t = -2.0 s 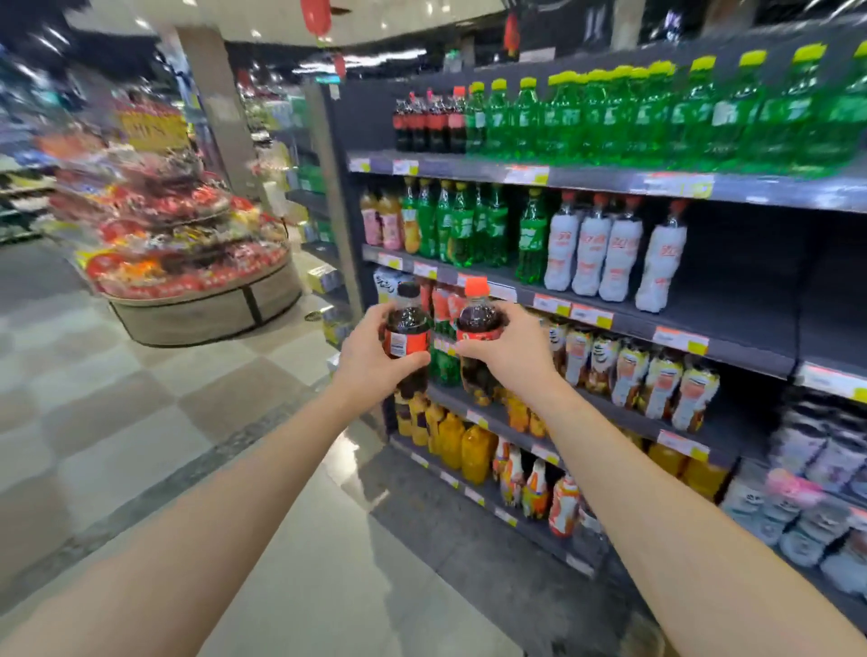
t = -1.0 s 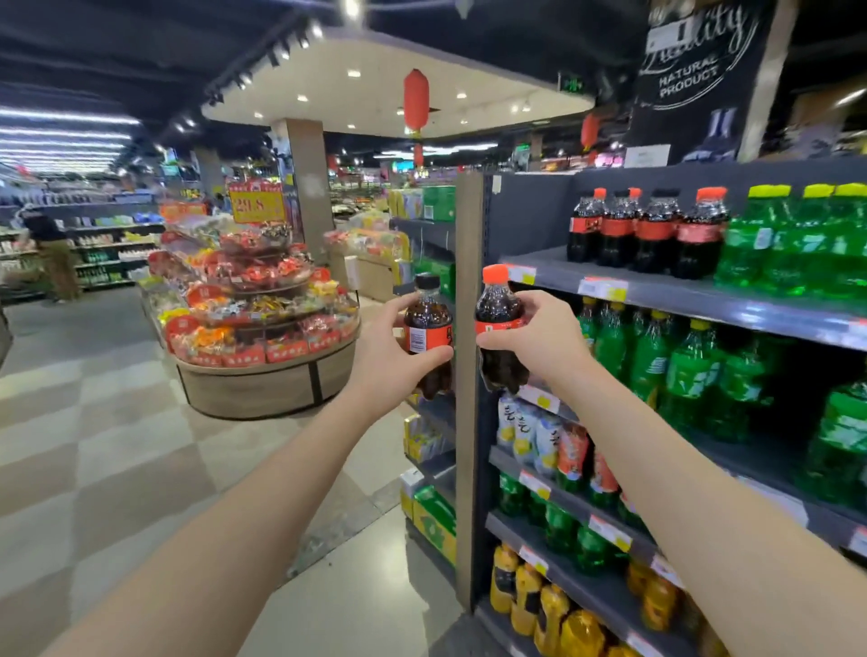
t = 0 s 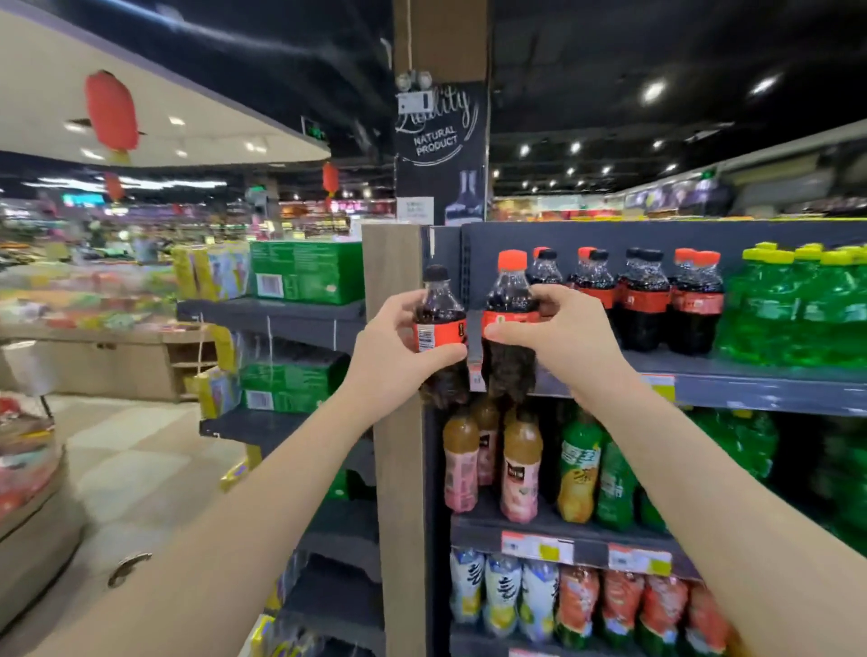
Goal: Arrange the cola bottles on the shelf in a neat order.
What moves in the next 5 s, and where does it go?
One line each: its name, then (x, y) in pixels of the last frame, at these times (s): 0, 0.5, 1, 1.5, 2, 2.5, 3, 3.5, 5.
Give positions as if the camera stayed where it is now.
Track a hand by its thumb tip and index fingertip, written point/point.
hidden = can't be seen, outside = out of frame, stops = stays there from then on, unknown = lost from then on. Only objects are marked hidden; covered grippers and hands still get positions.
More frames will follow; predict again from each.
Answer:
black-capped cola bottle: (440, 336) (445, 320) (450, 312) (449, 317) (445, 326) (447, 329) (452, 322) (466, 309) (498, 296)
red-capped cola bottle: (511, 324) (495, 295) (487, 291) (487, 296) (485, 290) (488, 282) (489, 283) (491, 257) (491, 257)
left hand: (462, 351)/(431, 293) (464, 334)/(439, 280) (464, 328)/(446, 276) (464, 333)/(449, 277) (456, 345)/(445, 288) (458, 350)/(443, 293) (461, 344)/(450, 286) (482, 329)/(451, 282) (506, 302)/(487, 273)
right hand: (488, 328)/(513, 292) (474, 297)/(502, 269) (467, 294)/(490, 280) (479, 300)/(494, 303) (476, 294)/(493, 306) (481, 290)/(497, 298) (479, 289)/(495, 299) (502, 282)/(492, 293) (503, 306)/(517, 310)

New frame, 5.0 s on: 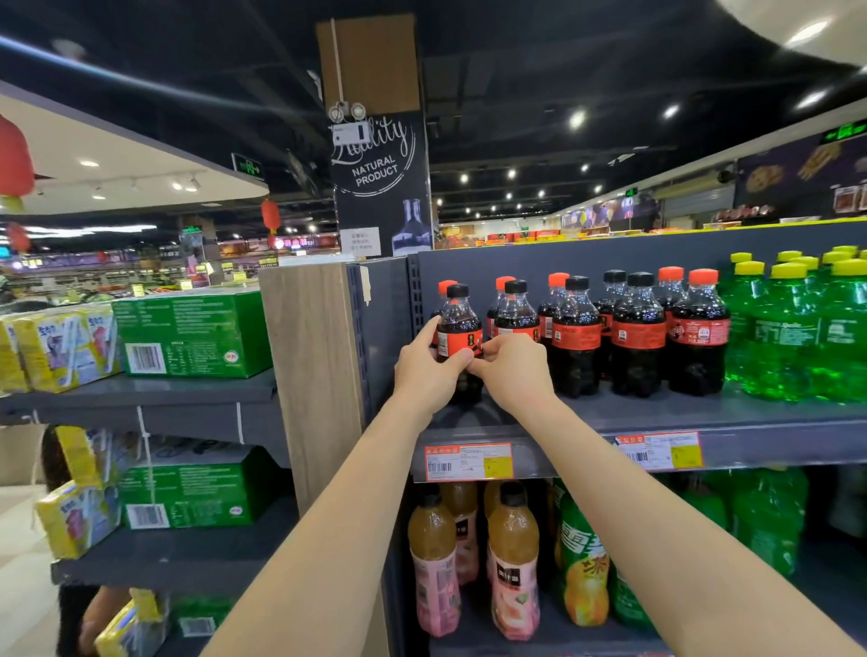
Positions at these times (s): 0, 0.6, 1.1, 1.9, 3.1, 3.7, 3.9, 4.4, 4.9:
left hand: (470, 351)/(442, 315) (469, 350)/(441, 314) (461, 349)/(436, 313) (472, 367)/(445, 338) (496, 362)/(477, 343) (515, 378)/(497, 354) (517, 368)/(490, 349) (516, 368)/(491, 353) (575, 366)/(559, 344)
right hand: (467, 356)/(485, 359) (468, 354)/(485, 354) (463, 363)/(479, 349) (491, 371)/(487, 343) (540, 366)/(531, 370) (549, 368)/(528, 360) (537, 372)/(533, 349) (527, 367)/(531, 372) (596, 373)/(602, 350)

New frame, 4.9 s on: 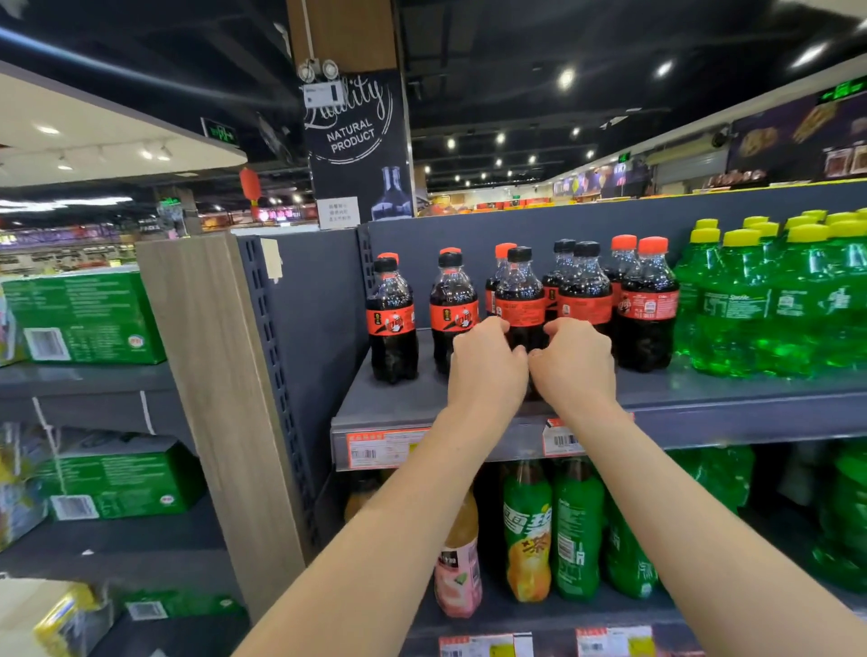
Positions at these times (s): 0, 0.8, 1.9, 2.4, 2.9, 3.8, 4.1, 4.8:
left hand: (516, 343)/(503, 320) (510, 336)/(491, 317) (515, 339)/(494, 314) (516, 340)/(493, 315) (517, 340)/(492, 321) (516, 344)/(498, 322) (509, 342)/(495, 323) (587, 352)/(567, 330)
right hand: (539, 350)/(549, 326) (524, 357)/(514, 353) (552, 350)/(543, 344) (543, 341)/(546, 354) (534, 341)/(540, 321) (519, 337)/(535, 322) (521, 339)/(532, 329) (606, 359)/(604, 355)

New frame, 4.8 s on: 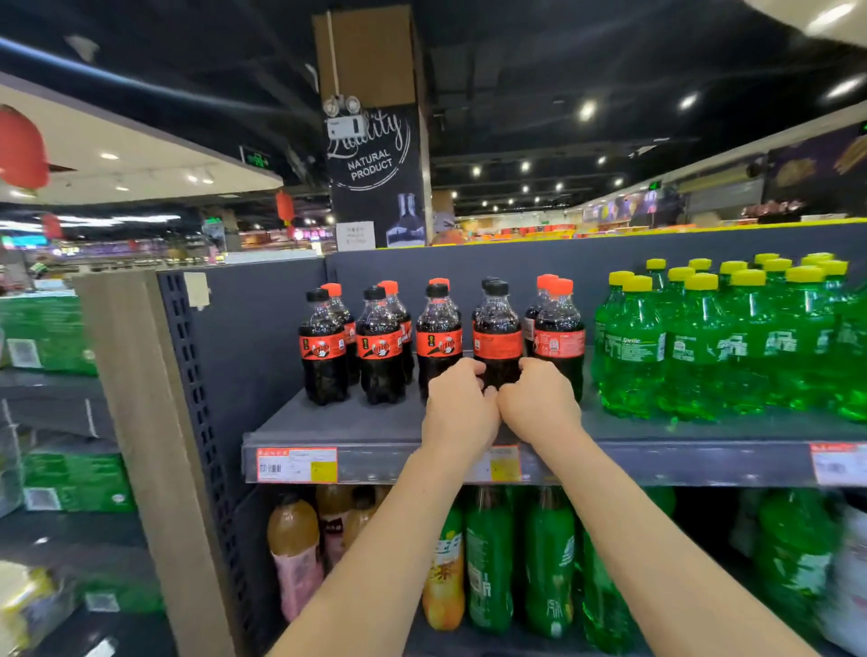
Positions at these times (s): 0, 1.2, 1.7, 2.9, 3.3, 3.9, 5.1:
left hand: (489, 385)/(479, 363) (498, 387)/(484, 384) (492, 380)/(482, 356) (487, 375)/(480, 368) (483, 375)/(477, 369) (496, 373)/(477, 366) (555, 382)/(543, 357)
right hand: (508, 393)/(510, 389) (515, 381)/(514, 355) (500, 376)/(516, 350) (509, 376)/(514, 363) (505, 373)/(518, 365) (556, 373)/(579, 361) (568, 378)/(572, 370)

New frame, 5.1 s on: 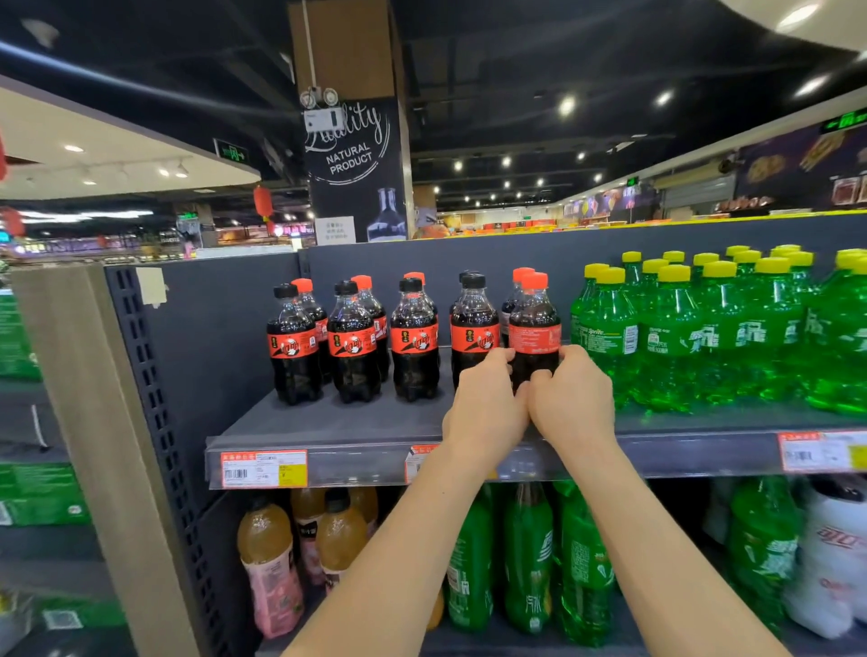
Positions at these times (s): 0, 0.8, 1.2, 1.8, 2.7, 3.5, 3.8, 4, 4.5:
left hand: (532, 377)/(521, 351) (543, 371)/(512, 350) (542, 375)/(521, 353) (539, 371)/(517, 349) (526, 373)/(512, 359) (529, 369)/(515, 353) (523, 373)/(517, 356) (522, 370)/(512, 354) (505, 386)/(500, 367)
right hand: (546, 373)/(549, 364) (546, 361)/(560, 360) (552, 367)/(557, 351) (548, 366)/(558, 349) (549, 371)/(557, 364) (544, 364)/(557, 361) (541, 364)/(556, 364) (546, 357)/(555, 353) (536, 375)/(529, 364)

